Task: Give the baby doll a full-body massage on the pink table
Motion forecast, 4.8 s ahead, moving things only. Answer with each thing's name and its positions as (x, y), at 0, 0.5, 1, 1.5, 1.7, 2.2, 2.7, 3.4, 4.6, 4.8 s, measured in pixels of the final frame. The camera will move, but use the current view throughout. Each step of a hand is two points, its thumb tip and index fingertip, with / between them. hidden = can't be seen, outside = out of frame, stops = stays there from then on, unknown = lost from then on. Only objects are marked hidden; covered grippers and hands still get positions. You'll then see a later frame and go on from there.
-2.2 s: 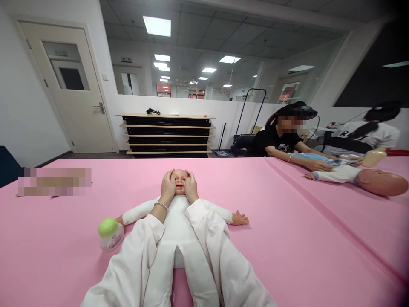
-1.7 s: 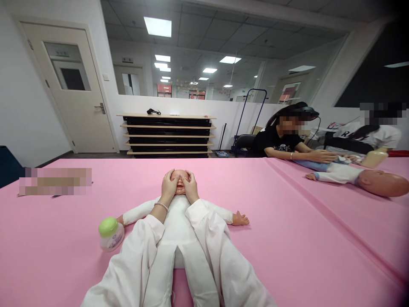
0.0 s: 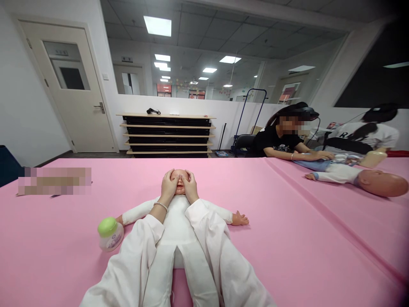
left hand: (178, 175)/(175, 169) (173, 175)/(174, 169) (173, 175)/(174, 169) (173, 174)/(174, 169) (173, 175)/(173, 170) (181, 188)/(172, 175) (181, 193)/(173, 175) (180, 191)/(173, 175) (178, 189)/(172, 175) (175, 186)/(172, 176)
right hand: (182, 175)/(185, 171) (186, 176)/(185, 171) (186, 176)/(185, 171) (185, 176)/(185, 170) (183, 176)/(185, 169) (179, 188)/(189, 173) (180, 189)/(189, 174) (181, 189)/(189, 174) (182, 187)/(189, 174) (185, 185)/(188, 174)

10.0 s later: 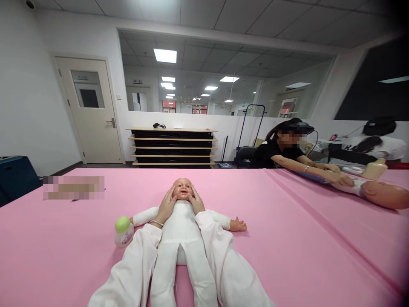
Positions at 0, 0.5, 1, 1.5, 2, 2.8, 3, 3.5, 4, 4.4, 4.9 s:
small clear bottle with green cap: (124, 231) (124, 231) (127, 228) (130, 230) (149, 242) (131, 232) stops
left hand: (176, 195)/(175, 186) (170, 201)/(173, 193) (134, 228)/(136, 213) (136, 229)/(131, 212) (148, 246)/(161, 242) (157, 258)/(170, 247) (158, 258)/(173, 248) (160, 254)/(173, 243) (175, 254)/(186, 234) (168, 226)/(173, 215) (171, 238)/(181, 231)
right hand: (188, 193)/(191, 184) (188, 198)/(186, 195) (179, 216)/(178, 205) (181, 215)/(165, 224) (183, 215)/(165, 231) (179, 214)/(163, 230) (180, 217)/(162, 232) (174, 223)/(162, 231) (185, 249)/(173, 236) (192, 227)/(186, 217) (189, 239)/(179, 232)

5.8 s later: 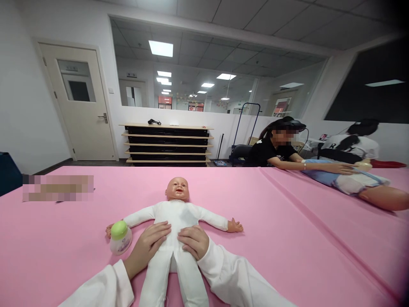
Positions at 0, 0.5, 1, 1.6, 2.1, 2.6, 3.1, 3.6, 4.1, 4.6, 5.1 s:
left hand: (164, 237)/(172, 229) (163, 230)/(167, 220) (166, 242)/(175, 232) (161, 231)/(166, 228) (167, 238)/(173, 223) (164, 240)/(171, 234) unknown
right hand: (183, 246)/(175, 238) (184, 238)/(181, 223) (184, 249)/(173, 236) (185, 243)/(181, 240) (183, 243)/(175, 229) (186, 251)/(177, 242) (184, 241)/(181, 220) (184, 247)/(177, 241) (183, 241)/(182, 218) (181, 252)/(174, 247) (182, 241)/(179, 221)

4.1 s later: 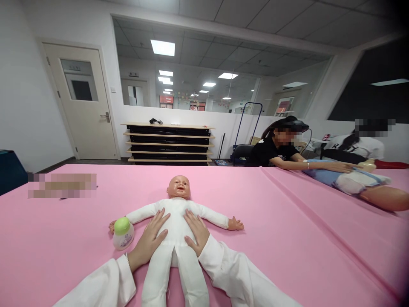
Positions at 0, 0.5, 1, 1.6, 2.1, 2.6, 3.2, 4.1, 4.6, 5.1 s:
left hand: (166, 232)/(170, 215) (168, 241)/(177, 235) (167, 231)/(171, 218) (171, 243)/(182, 234) (167, 230)/(172, 216) (166, 231)/(172, 218) (184, 217)/(189, 209) (169, 208)/(172, 199) stops
right hand: (184, 238)/(183, 216) (182, 248)/(175, 243) (183, 237)/(180, 218) (186, 233)/(181, 217) (181, 252)/(172, 245) (183, 239)/(178, 221) (190, 221)/(188, 208) stops

